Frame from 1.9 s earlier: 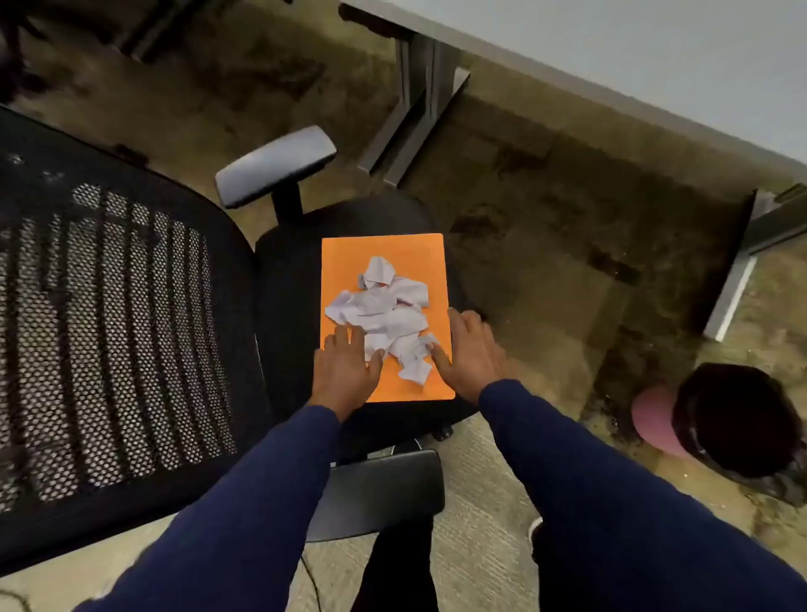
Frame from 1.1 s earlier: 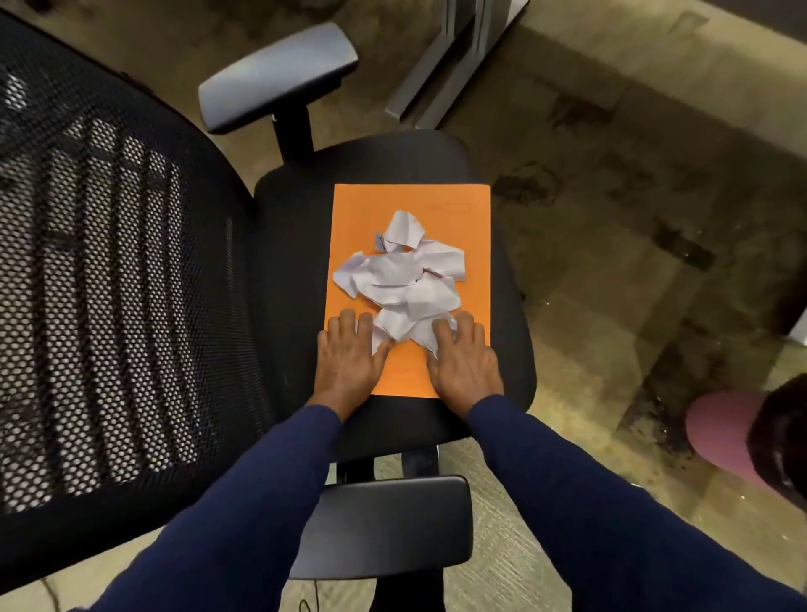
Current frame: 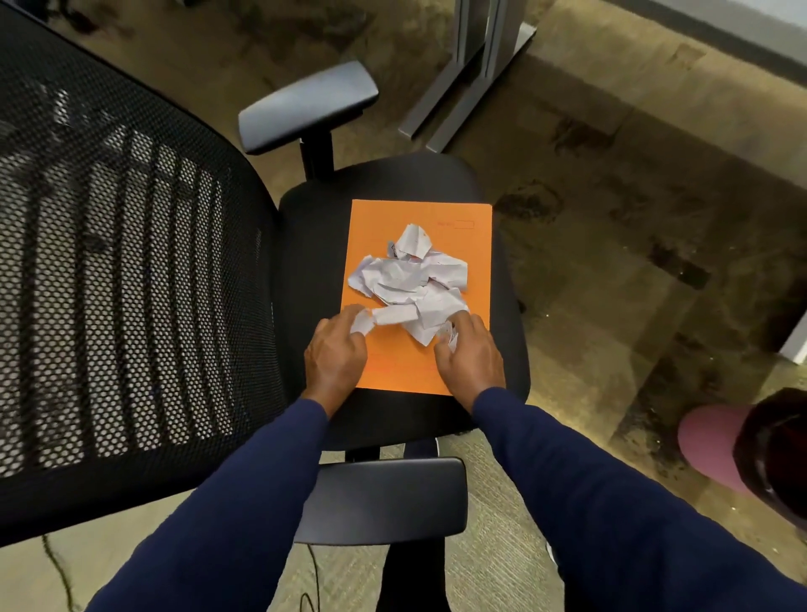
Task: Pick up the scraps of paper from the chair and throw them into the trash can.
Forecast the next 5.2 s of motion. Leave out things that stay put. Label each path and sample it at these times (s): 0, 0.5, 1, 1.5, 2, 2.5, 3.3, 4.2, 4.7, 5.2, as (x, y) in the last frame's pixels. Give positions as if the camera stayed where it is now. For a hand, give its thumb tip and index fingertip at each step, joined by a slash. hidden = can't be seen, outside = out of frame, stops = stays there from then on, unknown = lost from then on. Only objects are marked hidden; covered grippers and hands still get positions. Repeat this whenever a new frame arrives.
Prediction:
small white paper scrap: (362, 323) (515, 311) (723, 294) outside outside outside hidden hidden hidden hidden
small white paper scrap: (450, 336) (508, 319) (724, 335) outside outside outside hidden hidden hidden hidden
left hand: (352, 333)/(359, 310) (393, 298)/(400, 320) (622, 271)/(612, 316) outside outside outside outside (798, 346)/(771, 323) (617, 280)/(597, 257) (462, 281)/(441, 251)
right hand: (442, 338)/(448, 326) (481, 311)/(481, 314) (673, 309)/(666, 331) outside outside outside outside outside (649, 292)/(670, 277) (486, 281)/(516, 250)

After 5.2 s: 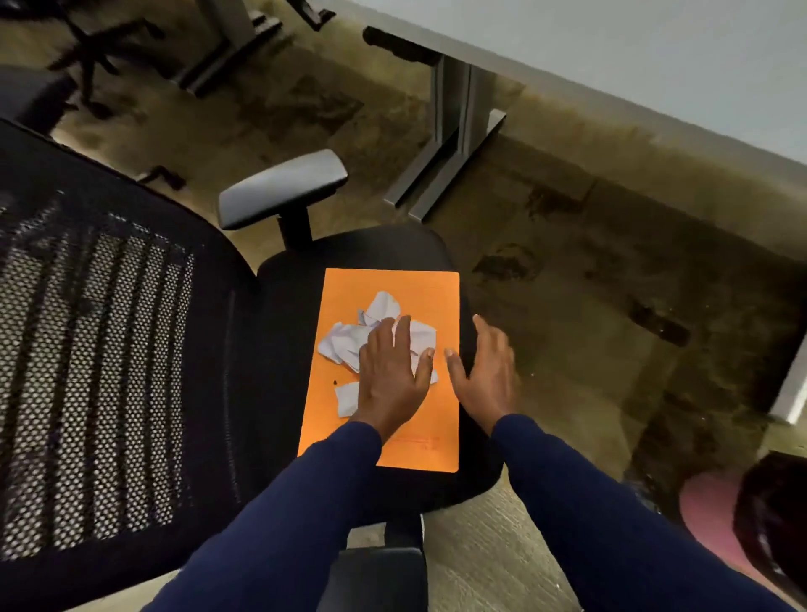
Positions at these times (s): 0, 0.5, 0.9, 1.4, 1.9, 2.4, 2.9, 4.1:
bunch of white paper scraps: (354, 343) (354, 343) (354, 343) (357, 363) (363, 362) (354, 372) (334, 383) (331, 389)
bunch of white paper scraps: (425, 367) (425, 367) (425, 367) (425, 367) (392, 390) (387, 392) (396, 398) (412, 386)
left hand: (425, 349)/(405, 319) (377, 407)/(356, 372) (361, 406)/(360, 390) (338, 389)/(347, 380) (377, 377)/(350, 361) (361, 386)/(353, 372) (314, 375)/(315, 373) (311, 394)/(309, 383)
right hand: (450, 349)/(479, 318) (381, 391)/(404, 329) (404, 367)/(414, 338) (422, 368)/(428, 358) (373, 409)/(394, 352) (375, 396)/(395, 360) (389, 390)/(402, 379) (402, 391)/(405, 381)

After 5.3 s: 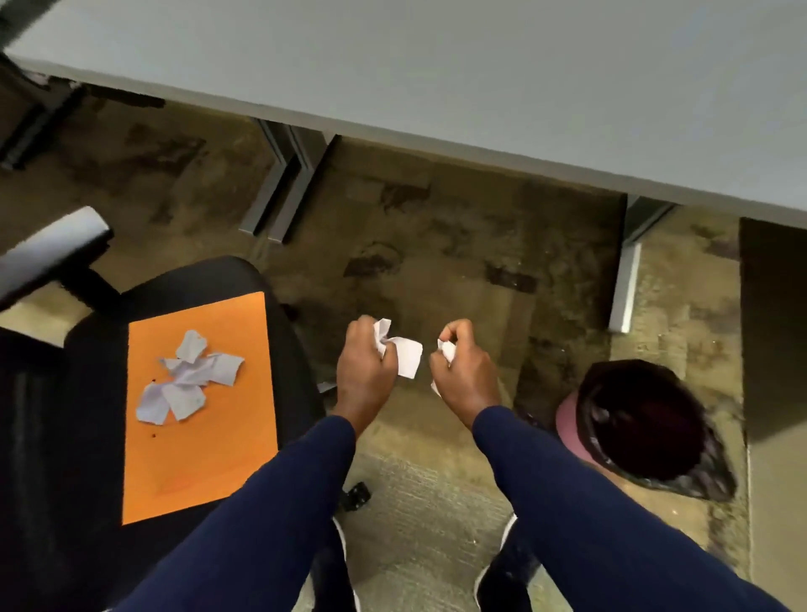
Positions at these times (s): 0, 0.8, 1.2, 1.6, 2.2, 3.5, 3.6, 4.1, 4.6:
bunch of white paper scraps: (398, 350) (647, 385) (659, 412) (651, 412) (647, 414) hidden hidden hidden hidden
bunch of white paper scraps: (445, 357) (681, 404) (694, 429) (677, 431) (658, 430) hidden hidden hidden hidden
left hand: (384, 342)/(379, 337) (638, 374)/(635, 366) (650, 403)/(642, 392) (644, 410)/(635, 391) (652, 434)/(637, 388) (477, 336)/(461, 292) (445, 330)/(428, 286) (289, 326)/(263, 291) (186, 375)/(141, 352)
right hand: (439, 354)/(443, 343) (683, 393)/(689, 383) (697, 408)/(696, 410) (683, 409)/(684, 416) (678, 405)/(679, 411) (505, 319)/(520, 316) (474, 312)/(488, 308) (309, 302)/(330, 291) (197, 361)/(205, 322)

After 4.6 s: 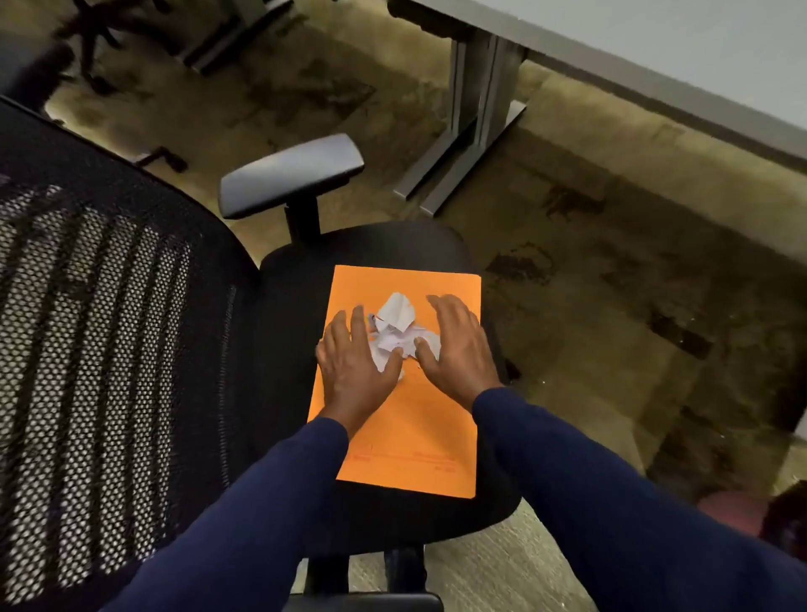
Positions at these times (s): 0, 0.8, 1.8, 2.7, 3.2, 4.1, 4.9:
bunch of white paper scraps: (382, 353) (381, 364) (378, 325) (387, 333) (507, 355) outside outside
bunch of white paper scraps: (420, 342) (407, 336) (428, 367) (466, 350) (607, 373) outside outside
left hand: (396, 348)/(356, 308) (371, 364)/(368, 351) (371, 305)/(362, 312) (391, 325)/(390, 336) (514, 354)/(522, 348) outside outside
right hand: (419, 339)/(432, 297) (412, 346)/(407, 335) (408, 369)/(442, 354) (464, 344)/(454, 358) (601, 379)/(586, 363) outside outside

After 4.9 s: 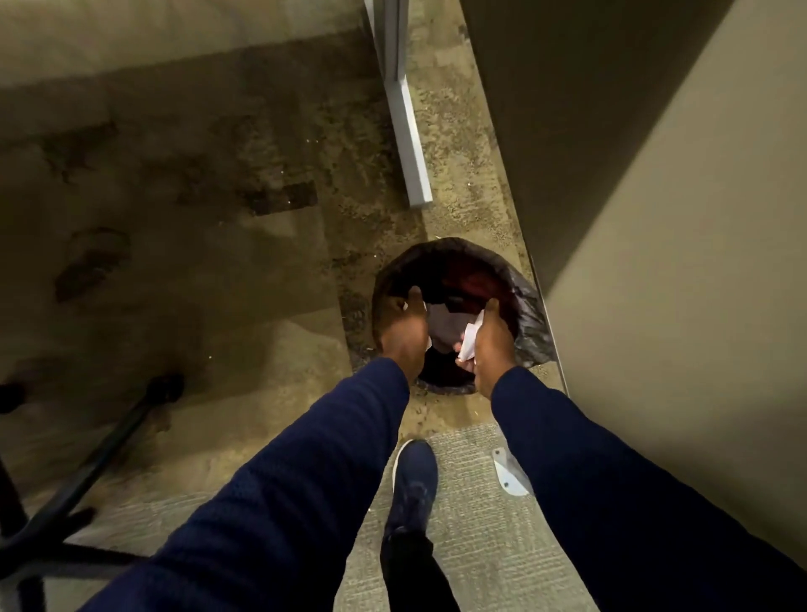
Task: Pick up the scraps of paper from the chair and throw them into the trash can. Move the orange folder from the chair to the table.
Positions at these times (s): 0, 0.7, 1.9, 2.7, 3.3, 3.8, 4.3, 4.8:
bunch of white paper scraps: (426, 336) (443, 321) hidden hidden hidden hidden hidden hidden
left hand: (413, 285)/(422, 313) (423, 279)/(439, 309) outside outside outside outside unknown
right hand: (492, 298)/(466, 316) (498, 300)/(481, 312) outside outside outside outside unknown

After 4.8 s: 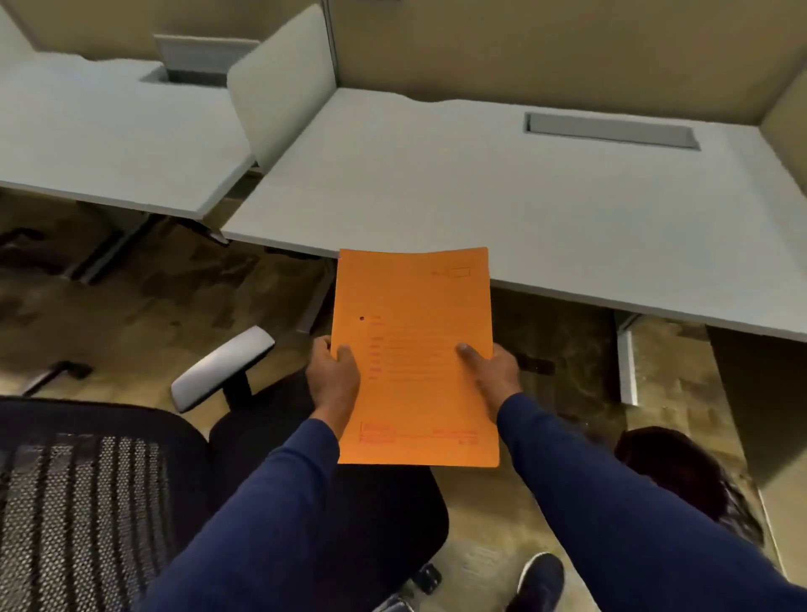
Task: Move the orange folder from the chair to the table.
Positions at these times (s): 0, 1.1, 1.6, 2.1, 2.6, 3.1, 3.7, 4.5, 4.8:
orange folder: (416, 355) (570, 227) (523, 166) (500, 158) (488, 163) (482, 150) (480, 138) stops
left hand: (340, 340)/(340, 339) (495, 217)/(485, 217) (467, 153)/(461, 155) (455, 147)/(448, 150) (467, 163)/(446, 153) (466, 154)/(450, 136) (466, 139)/(451, 124) (475, 147)/(457, 139) (479, 164)/(461, 152)
right hand: (460, 344)/(466, 346) (612, 215)/(609, 224) (559, 155)/(555, 168) (534, 147)/(534, 159) (501, 164)/(522, 152) (491, 157)/(509, 143) (488, 143)/(506, 130) (510, 158)/(528, 147) (515, 177)/(534, 164)

